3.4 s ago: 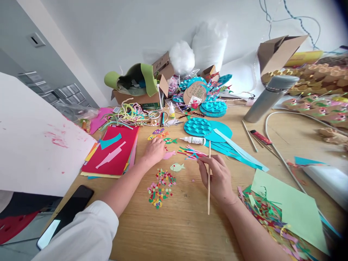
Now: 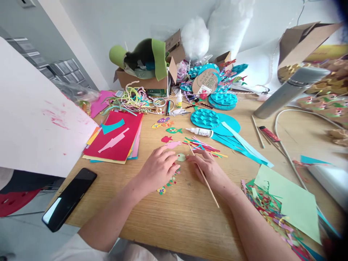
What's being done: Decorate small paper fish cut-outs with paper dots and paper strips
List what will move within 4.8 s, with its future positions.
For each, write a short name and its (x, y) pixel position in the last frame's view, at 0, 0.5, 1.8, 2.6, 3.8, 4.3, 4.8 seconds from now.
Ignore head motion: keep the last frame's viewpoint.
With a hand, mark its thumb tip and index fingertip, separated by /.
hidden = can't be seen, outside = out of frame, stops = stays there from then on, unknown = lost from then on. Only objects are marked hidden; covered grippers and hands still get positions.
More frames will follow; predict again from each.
thin wooden stick: (203, 175) (205, 177) (209, 169) (219, 146) (206, 154) (206, 153) (213, 155)
left hand: (179, 165)/(181, 159) (183, 173)/(185, 166) (182, 173)/(183, 166) (178, 167)/(182, 160) (181, 172)/(185, 165) stops
right hand: (196, 165)/(186, 160) (197, 165)/(189, 163) (195, 157)/(192, 154) (195, 149)/(190, 154) (188, 154)/(188, 162) (189, 154)/(188, 163) (193, 152)/(189, 158)

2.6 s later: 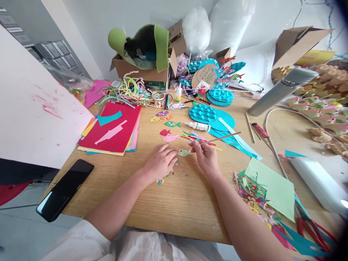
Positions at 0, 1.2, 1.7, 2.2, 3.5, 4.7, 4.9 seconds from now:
thin wooden stick: (216, 139) (204, 146) (204, 146) (211, 148) (195, 150) stops
left hand: (176, 158)/(180, 153) (180, 164)/(183, 157) (179, 163)/(183, 156) (179, 164)/(183, 157) (183, 150)/(182, 150) (179, 145)/(180, 149) (180, 149)/(178, 151)
right hand: (194, 142)/(189, 147) (187, 147)/(186, 154) (188, 146)/(186, 155) (192, 145)/(187, 150) (191, 147)/(187, 148) stops

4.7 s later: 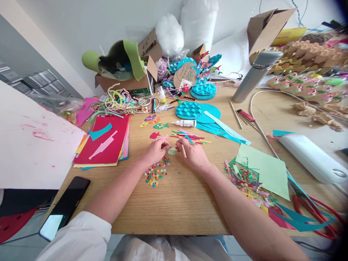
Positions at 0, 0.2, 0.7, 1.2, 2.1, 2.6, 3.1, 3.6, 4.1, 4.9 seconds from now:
thin wooden stick: (183, 149) (184, 150) (188, 149) (192, 156) (191, 161) (195, 159) (204, 154) (236, 176) (301, 221) (217, 179)
left hand: (169, 146)/(170, 149) (169, 149)/(167, 152) (166, 155)/(162, 156) (162, 155)/(163, 157) (169, 151)/(168, 149) (166, 152)/(164, 155) (163, 155)/(160, 161) (240, 190)/(248, 196) (236, 192)/(238, 184) (161, 176)/(163, 167)
right hand: (179, 145)/(177, 147) (177, 146)/(176, 148) (180, 145)/(178, 147) (177, 145)/(177, 148) (168, 153)/(171, 148) (171, 150)/(173, 147) (186, 137)/(188, 137) unknown

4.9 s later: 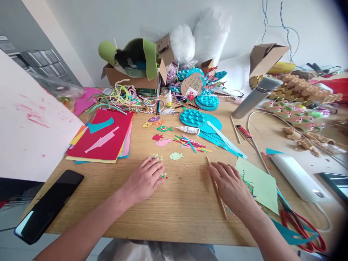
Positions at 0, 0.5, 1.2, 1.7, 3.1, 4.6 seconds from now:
white glue bottle: (189, 130) (189, 130) (188, 129) (206, 133) (192, 152) (187, 151)
left hand: (163, 179)/(165, 170) (175, 173)/(174, 163) (175, 175)/(176, 165) (179, 175)/(177, 167) (174, 176)/(175, 167) (176, 179)/(178, 167)
right hand: (218, 177)/(207, 168) (186, 166)/(177, 161) (192, 130)/(189, 130) (205, 138)/(204, 132) (184, 152)/(191, 152) (175, 155)/(184, 155)

